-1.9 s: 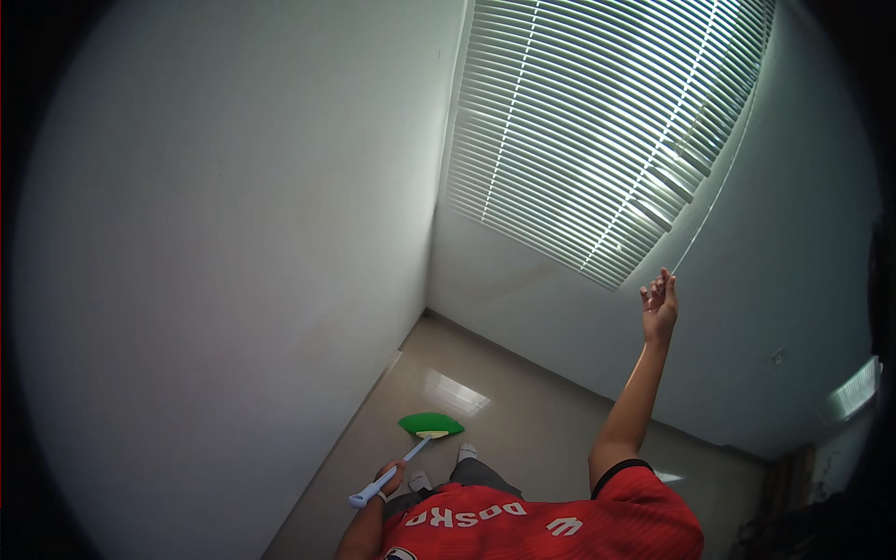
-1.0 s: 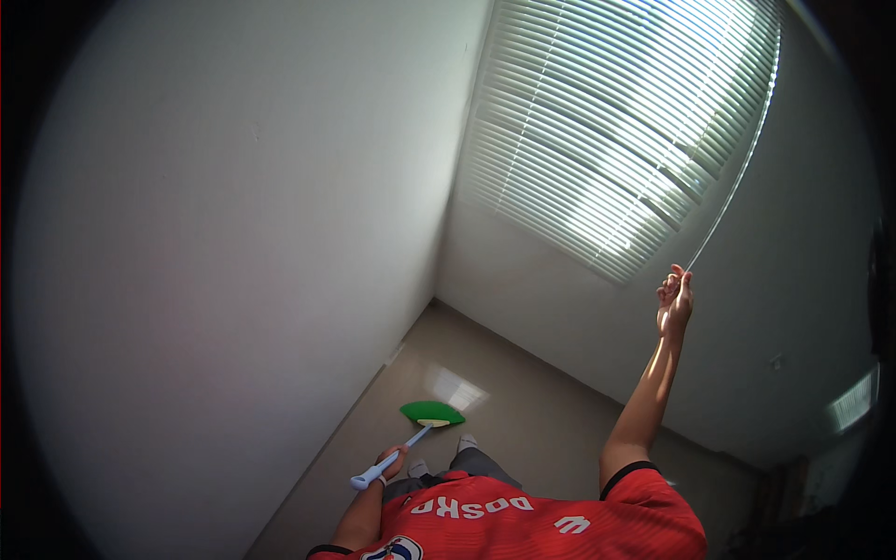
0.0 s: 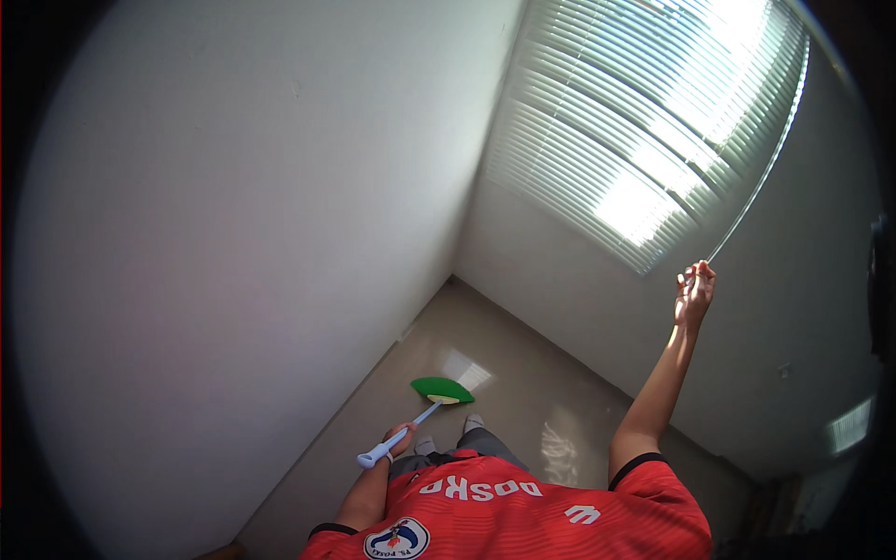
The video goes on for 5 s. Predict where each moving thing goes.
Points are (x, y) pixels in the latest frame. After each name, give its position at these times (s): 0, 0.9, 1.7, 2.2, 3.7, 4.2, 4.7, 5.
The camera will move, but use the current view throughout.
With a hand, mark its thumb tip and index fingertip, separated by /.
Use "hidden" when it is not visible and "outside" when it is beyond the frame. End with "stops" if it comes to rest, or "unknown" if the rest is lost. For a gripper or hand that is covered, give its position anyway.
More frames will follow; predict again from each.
green broom with light blue handle: (426, 414) (426, 415) (426, 416) (426, 418) (423, 418) (379, 469) (332, 510) (290, 524)
clear blind tilt wand: (777, 154) (764, 170) (760, 178) (763, 173) hidden hidden hidden hidden
white venetian blinds: (647, 115) (641, 133) (636, 144) (639, 142) (612, 205) stops
left hand: (416, 424)/(414, 426) (416, 426)/(416, 428) (418, 430)/(416, 430) (419, 431)/(416, 431) (423, 438)/(426, 433) (409, 480)/(409, 471) (368, 510)/(365, 504) (329, 519)/(327, 514)
right hand: (701, 266)/(701, 262) (698, 270)/(693, 260) (696, 269)/(697, 265) (694, 269)/(693, 263) (439, 459)/(437, 442) (395, 506)/(399, 500) (361, 536)/(364, 532) (317, 542)/(323, 540)

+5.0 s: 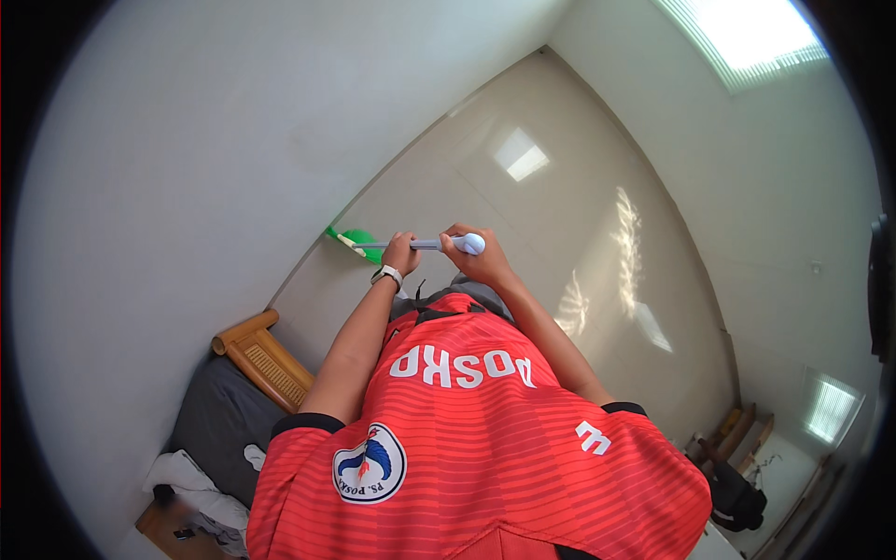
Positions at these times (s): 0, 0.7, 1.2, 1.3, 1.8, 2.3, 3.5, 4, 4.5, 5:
green broom with light blue handle: (381, 245) (353, 285) (430, 240) (416, 250) (330, 317) (425, 240) (407, 261) (423, 258) (289, 341) (332, 292)
left hand: (416, 249)/(414, 243) (397, 282)/(390, 278) (447, 254)/(437, 259) (440, 258)/(426, 264) (387, 287)/(374, 294) (440, 254)/(433, 255) (437, 274)/(425, 277) (461, 260)/(446, 276) (343, 333)/(338, 342) (365, 306)/(360, 315)
right hand: (444, 239)/(446, 241) (378, 288)/(385, 293) (386, 324)/(396, 319) (381, 313)/(399, 316) (398, 258)/(406, 280) (387, 318)/(385, 309) (376, 339)/(402, 346) (408, 313)/(426, 325) (300, 373)/(318, 383) (287, 413)/(300, 413)

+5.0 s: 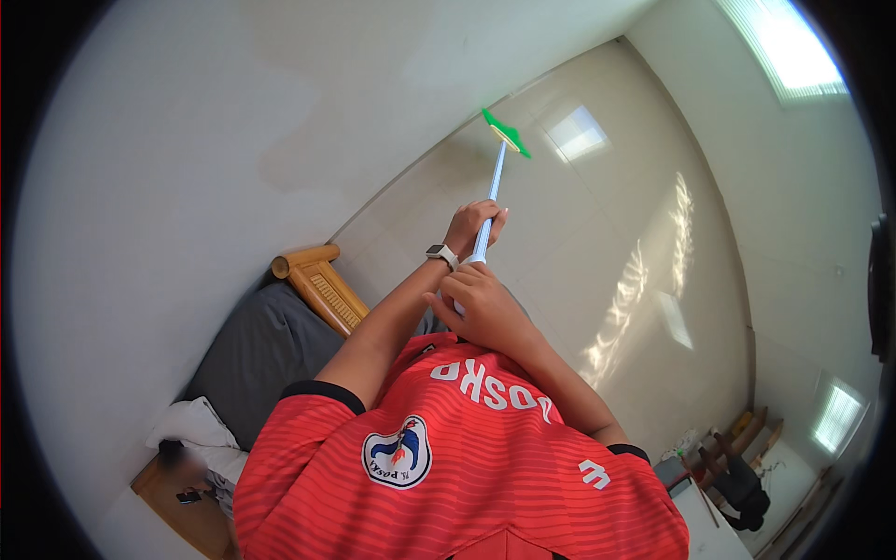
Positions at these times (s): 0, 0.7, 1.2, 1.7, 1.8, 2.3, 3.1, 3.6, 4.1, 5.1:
green broom with light blue handle: (496, 182) (385, 288) (403, 220) (320, 295) (316, 305) (319, 312) (289, 284) (291, 283) (300, 284) (289, 294)
left hand: (504, 212)/(494, 222) (429, 288)/(419, 296) (436, 238)/(428, 247) (388, 300)/(381, 304) (381, 306)/(373, 312) (363, 307)/(360, 313) (324, 288)/(327, 289) (341, 279)/(340, 286) (334, 285)/(333, 292) (331, 297)/(334, 301)
right hand: (434, 299)/(450, 301) (439, 326)/(446, 331) (347, 323)/(366, 326) (350, 322)/(368, 341) (347, 331)/(364, 344) (310, 358)/(327, 361) (264, 344)/(283, 346) (264, 357)/(280, 361) (273, 352)/(286, 356) (277, 374)/(292, 379)

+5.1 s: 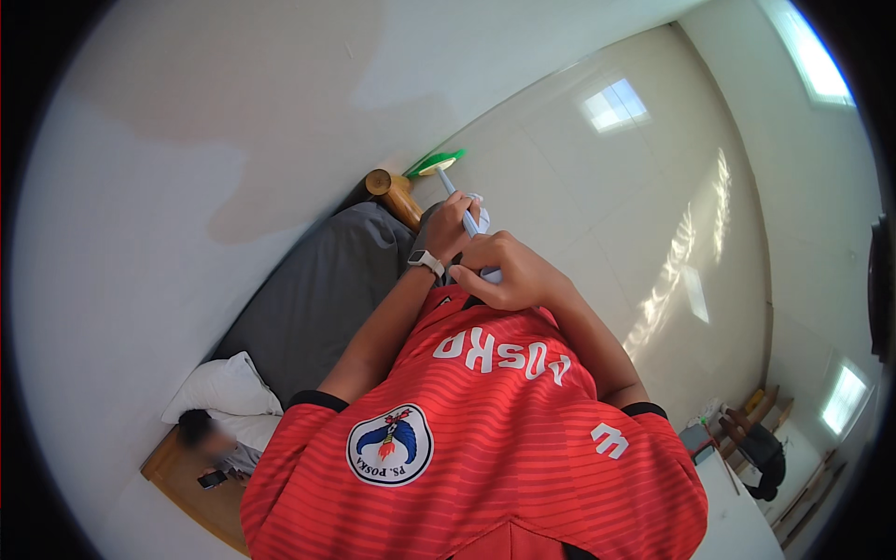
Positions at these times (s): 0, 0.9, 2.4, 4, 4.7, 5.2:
green broom with light blue handle: (449, 186) (442, 190) (459, 177) (465, 109) (472, 107) (549, 70)
left hand: (479, 202)/(474, 210) (478, 203)/(465, 210) (492, 205)/(483, 206) (500, 147)/(485, 153) (500, 150)/(490, 154) (549, 109)/(537, 116)
right hand: (461, 274)/(476, 282) (464, 253)/(483, 259) (466, 230)/(466, 219) (497, 143)/(504, 135) (549, 102)/(556, 118) (568, 105)/(579, 112)

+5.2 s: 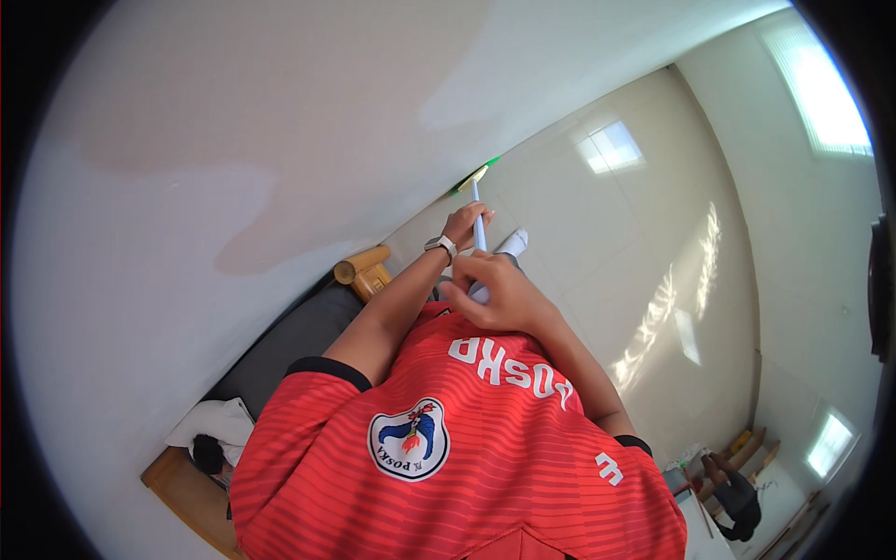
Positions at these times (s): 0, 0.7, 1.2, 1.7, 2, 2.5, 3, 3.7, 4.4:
green broom with light blue handle: (476, 196) (493, 214) (545, 183) (484, 220) (630, 125) (620, 148) (660, 116) (632, 141) (735, 79)
left hand: (493, 214)/(482, 220) (514, 228)/(500, 239) (562, 210)/(549, 215) (508, 229)/(506, 222) (614, 158)/(615, 158) (628, 184)/(628, 177) (648, 145)/(648, 142) (626, 170)/(626, 164) (725, 108)/(716, 106)
right hand: (447, 292)/(463, 293) (530, 260)/(542, 269) (593, 215)/(605, 235) (551, 198)/(566, 217) (601, 184)/(610, 190) (699, 149)/(701, 169) (672, 155)/(680, 167) (710, 117)/(713, 138) (746, 105)/(752, 115)

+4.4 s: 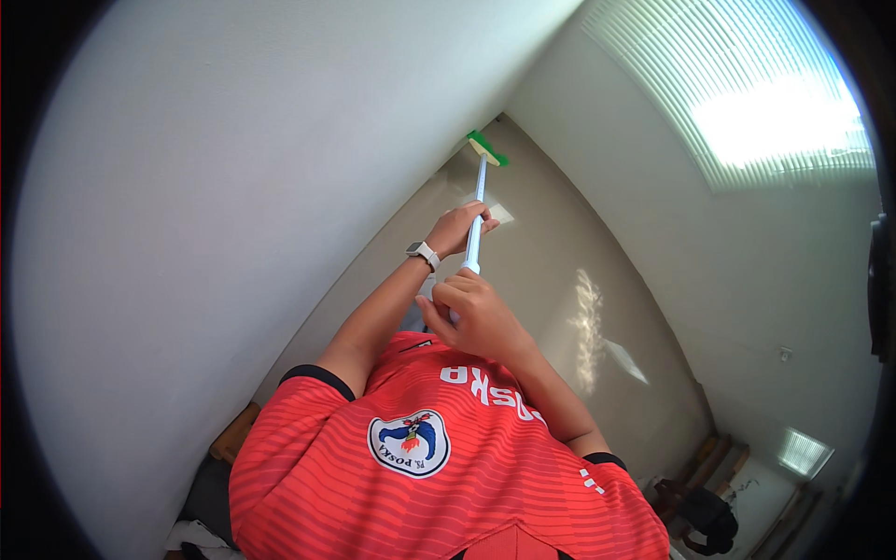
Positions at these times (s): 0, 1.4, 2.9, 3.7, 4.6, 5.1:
green broom with light blue handle: (480, 189) (521, 164) (566, 254) (562, 165) (563, 144) (599, 181)
left hand: (497, 223)/(483, 223) (538, 193)/(517, 197) (565, 272)/(566, 268) (573, 200)/(567, 198) (571, 185)/(569, 182) (627, 232)/(620, 227)
right hand: (425, 305)/(447, 313) (527, 226)/(546, 235) (611, 210)/(602, 254) (607, 230)/(615, 253) (633, 187)/(632, 215) (668, 175)/(668, 199)

